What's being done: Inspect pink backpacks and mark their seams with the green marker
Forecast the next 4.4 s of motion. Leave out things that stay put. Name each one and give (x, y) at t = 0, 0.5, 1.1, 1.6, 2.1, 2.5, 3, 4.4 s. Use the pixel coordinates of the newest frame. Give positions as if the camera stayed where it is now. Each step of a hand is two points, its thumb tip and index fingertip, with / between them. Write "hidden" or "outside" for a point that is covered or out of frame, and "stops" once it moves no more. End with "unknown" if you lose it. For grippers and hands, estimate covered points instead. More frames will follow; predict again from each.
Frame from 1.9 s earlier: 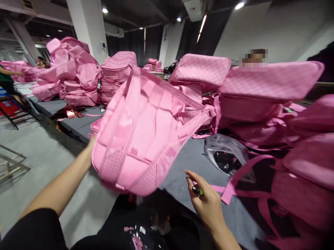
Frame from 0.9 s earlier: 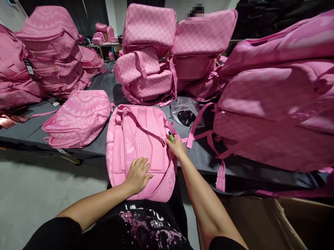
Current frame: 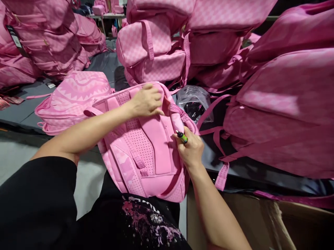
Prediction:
pink patterned backpack: (146, 142) (146, 139) (143, 140) (140, 143) (140, 137) (140, 135) (139, 134) (147, 139)
green marker: (182, 138) (183, 135) (166, 132) (164, 127) (169, 130) (161, 128) (163, 117) (176, 125)
left hand: (167, 118)/(156, 110) (172, 133)/(163, 121) (161, 122)/(161, 122) (158, 121)/(157, 123) (157, 121)/(156, 123) (156, 120)/(156, 123) (156, 119)/(156, 122) (164, 131)/(159, 123)
right hand: (175, 133)/(177, 131) (178, 132)/(178, 126) (166, 124)/(162, 126) (162, 122)/(159, 124) (165, 124)/(162, 123) (160, 122)/(159, 124) (162, 121)/(164, 119) (172, 125)/(170, 122)

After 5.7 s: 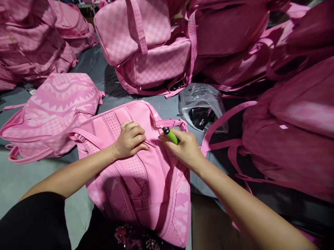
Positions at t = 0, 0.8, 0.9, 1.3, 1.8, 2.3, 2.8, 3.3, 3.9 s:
pink patterned backpack: (137, 170) (128, 172) (127, 174) (130, 176) (131, 175) (128, 171) (124, 178) (125, 175) (124, 170)
green marker: (171, 135) (157, 139) (158, 145) (155, 153) (152, 153) (151, 145) (158, 123) (166, 170) (177, 148)
left hand: (150, 147)/(145, 141) (148, 147)/(143, 141) (147, 144)/(144, 141) (141, 143)/(145, 141) (143, 142)/(145, 141) (127, 116)/(120, 108) (117, 118)/(110, 113) (155, 145)/(150, 142) (151, 150)/(151, 148)
right hand: (161, 139)/(161, 142) (154, 144)/(157, 148) (159, 146)/(157, 149) (154, 146)/(153, 146) (152, 145)/(154, 145) (150, 134)/(148, 135) (136, 123)/(141, 119) (165, 169)/(161, 154) (163, 142)/(162, 145)

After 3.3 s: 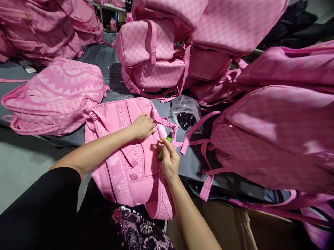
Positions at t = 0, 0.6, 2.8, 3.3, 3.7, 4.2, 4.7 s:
pink patterned backpack: (128, 154) (128, 149) (125, 146) (133, 152) (139, 166) (141, 184) (140, 176)
green marker: (165, 147) (174, 132) (169, 137) (152, 170) (179, 167) (157, 179) (153, 171)
left hand: (156, 132)/(151, 130) (152, 135)/(152, 134) (152, 135)/(153, 134) (148, 133)/(143, 124) (150, 148)/(140, 143) (140, 155)/(144, 154) (146, 135)/(153, 130)
right hand: (164, 146)/(161, 136) (165, 127)/(163, 131) (159, 132)/(158, 133) (155, 165)/(149, 152) (174, 166)/(164, 161) (153, 169)/(148, 164) (145, 167)/(145, 160)

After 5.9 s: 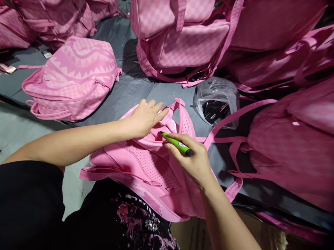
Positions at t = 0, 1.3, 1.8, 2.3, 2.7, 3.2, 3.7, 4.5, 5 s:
pink patterned backpack: (149, 165) (149, 166) (151, 167) (155, 168) (160, 169) (160, 172) (162, 174) (161, 168) (160, 164)
green marker: (177, 144) (163, 143) (166, 143) (158, 143) (156, 141) (154, 139) (155, 140) (150, 133) (145, 131)
left hand: (154, 128)/(169, 109) (152, 125)/(166, 111) (151, 125)/(166, 110) (135, 129)/(162, 103) (135, 125)/(158, 105) (137, 124)/(157, 104) (130, 126)/(152, 102) (132, 122)/(152, 102) (130, 120)/(150, 101)
right hand: (167, 144)/(167, 137) (157, 142)/(152, 137) (156, 141)/(152, 136) (150, 141)/(147, 135) (149, 140)/(146, 134) (146, 138)/(144, 131) (147, 139)/(146, 132) (143, 132)/(141, 126) (139, 130)/(136, 125)

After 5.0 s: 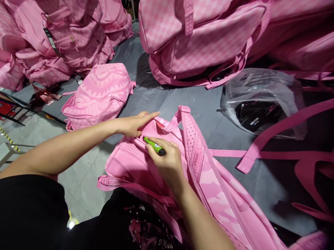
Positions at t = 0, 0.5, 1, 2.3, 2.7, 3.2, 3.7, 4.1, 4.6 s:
pink patterned backpack: (175, 184) (174, 184) (174, 185) (171, 184) (162, 174) (160, 171) (161, 176) (164, 179) (163, 183)
green marker: (155, 146) (155, 145) (158, 147) (155, 145) (158, 145) (257, 120) (263, 121) (269, 123) (278, 125)
small black card: hidden hidden hidden hidden hidden hidden (259, 115) (261, 120) (250, 121)
right hand: (148, 145)/(145, 139) (146, 143)/(144, 138) (148, 143)/(146, 138) (146, 143)/(144, 137) (151, 142)/(148, 141) (252, 118)/(260, 121) (244, 131)/(252, 129) (241, 135)/(251, 133) (261, 123)/(257, 122)

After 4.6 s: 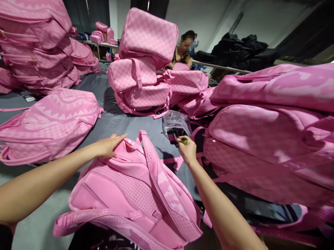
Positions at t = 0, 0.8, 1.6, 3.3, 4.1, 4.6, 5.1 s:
pink patterned backpack: (133, 194) (107, 200) (118, 208) (217, 60) (205, 64) stops
pink patterned backpack: (51, 125) (51, 125) (51, 125) (51, 125) (65, 123) (116, 174) (128, 172)
green marker: (183, 141) (126, 162) hidden hidden hidden (142, 196) (158, 186)
small black card: (174, 140) (119, 161) hidden hidden hidden hidden hidden
left hand: (113, 155)/(126, 135) (107, 168)/(105, 147) (105, 167)/(100, 149) (187, 82)/(187, 84) (56, 113)/(51, 118) (73, 168)/(73, 154) (133, 203)/(134, 181)
right hand: (177, 140)/(176, 140) (128, 163)/(124, 164) (129, 162)/(128, 167) unknown

